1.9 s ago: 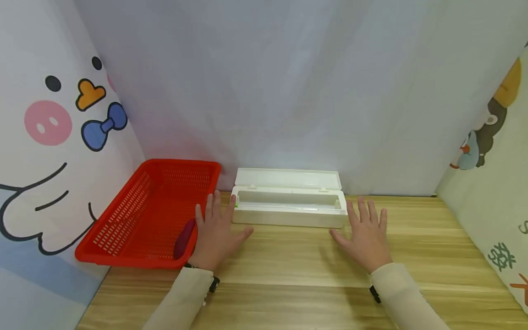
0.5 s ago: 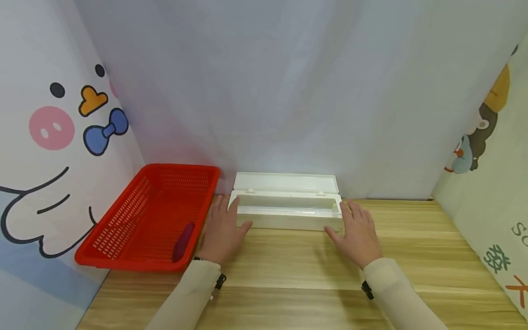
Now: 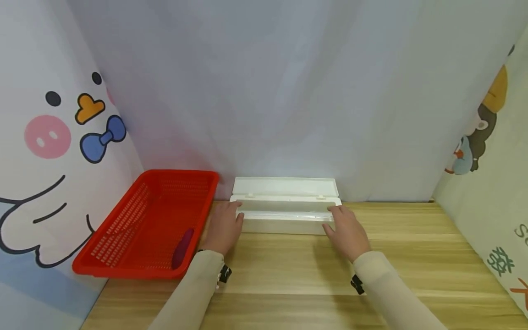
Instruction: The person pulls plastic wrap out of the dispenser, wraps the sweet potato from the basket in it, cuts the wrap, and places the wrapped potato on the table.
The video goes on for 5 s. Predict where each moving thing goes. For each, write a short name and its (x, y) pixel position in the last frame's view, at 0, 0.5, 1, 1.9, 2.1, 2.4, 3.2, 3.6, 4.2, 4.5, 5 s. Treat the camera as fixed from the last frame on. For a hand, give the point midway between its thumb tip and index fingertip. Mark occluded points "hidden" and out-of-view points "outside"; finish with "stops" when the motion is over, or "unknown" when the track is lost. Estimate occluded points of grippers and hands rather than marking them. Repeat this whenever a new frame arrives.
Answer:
left hand: (241, 206) (243, 208) (244, 204) (248, 202) (247, 202) (247, 204) (243, 198) stops
right hand: (319, 213) (318, 210) (320, 211) (320, 207) (320, 208) (319, 206) (323, 199) stops

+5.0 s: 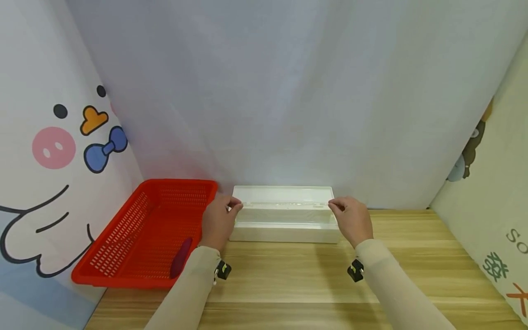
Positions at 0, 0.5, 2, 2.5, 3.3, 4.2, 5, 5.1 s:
clear plastic wrap: (285, 214) (286, 214) (286, 210) (285, 208) (286, 206) (287, 202) stops
left hand: (240, 203) (240, 202) (239, 195) (239, 191) (239, 187) (240, 179) stops
right hand: (322, 203) (322, 201) (323, 195) (323, 193) (324, 189) (326, 181) stops

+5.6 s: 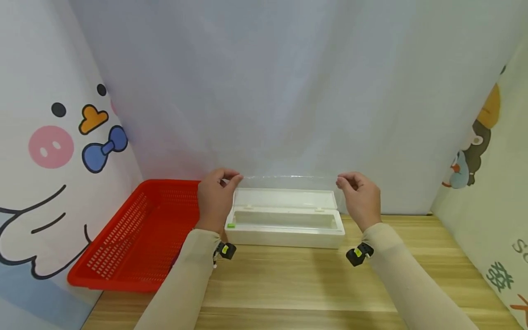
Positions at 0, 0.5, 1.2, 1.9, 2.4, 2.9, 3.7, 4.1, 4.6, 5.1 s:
clear plastic wrap: (288, 201) (290, 200) (288, 199) (291, 200) (291, 200) (289, 200) (289, 198) (288, 195) (287, 192) (288, 188)
left hand: (240, 175) (241, 173) (238, 172) (240, 174) (240, 177) (237, 176) (235, 169) (231, 165) (230, 162) (231, 154)
right hand: (331, 177) (334, 175) (334, 170) (337, 170) (339, 171) (339, 171) (341, 170) (339, 163) (339, 160) (341, 154)

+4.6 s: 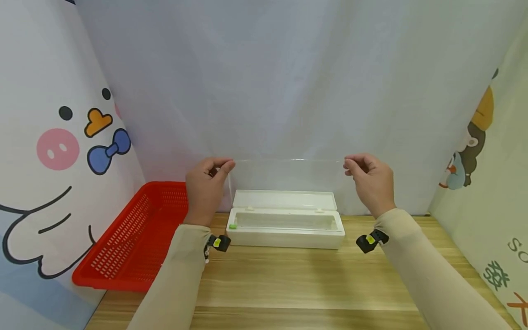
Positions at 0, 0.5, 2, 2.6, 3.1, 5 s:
clear plastic wrap: (288, 192) (289, 189) (287, 202) (289, 231) (290, 264) (289, 286)
left hand: (233, 163) (233, 156) (228, 181) (230, 223) (232, 276) (238, 288)
right hand: (338, 161) (340, 155) (346, 176) (350, 218) (345, 268) unknown

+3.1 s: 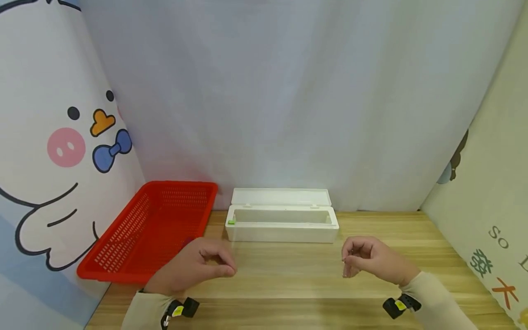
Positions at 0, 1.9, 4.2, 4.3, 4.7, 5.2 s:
clear plastic wrap: (286, 251) (286, 276) (280, 280) (281, 278) (282, 274) (282, 274)
left hand: (233, 262) (238, 279) (223, 303) unknown

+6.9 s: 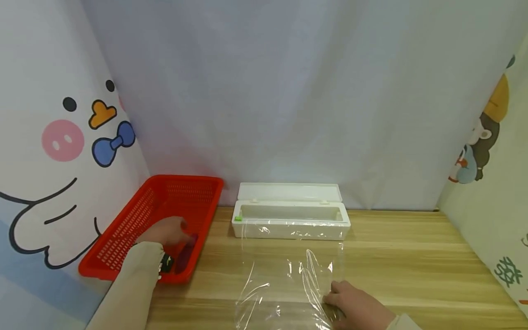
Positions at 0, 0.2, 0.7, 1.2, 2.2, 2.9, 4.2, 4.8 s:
purple sweet potato: (186, 253) (186, 253) (186, 252) (187, 252) (186, 255) (187, 254) (198, 204) (232, 218)
left hand: (193, 230) (191, 237) (191, 244) (192, 243) (191, 249) (189, 251) (201, 205) (232, 215)
right hand: (320, 307) (321, 309) (321, 308) (317, 309) (320, 306) (320, 309) (325, 307) (321, 295)

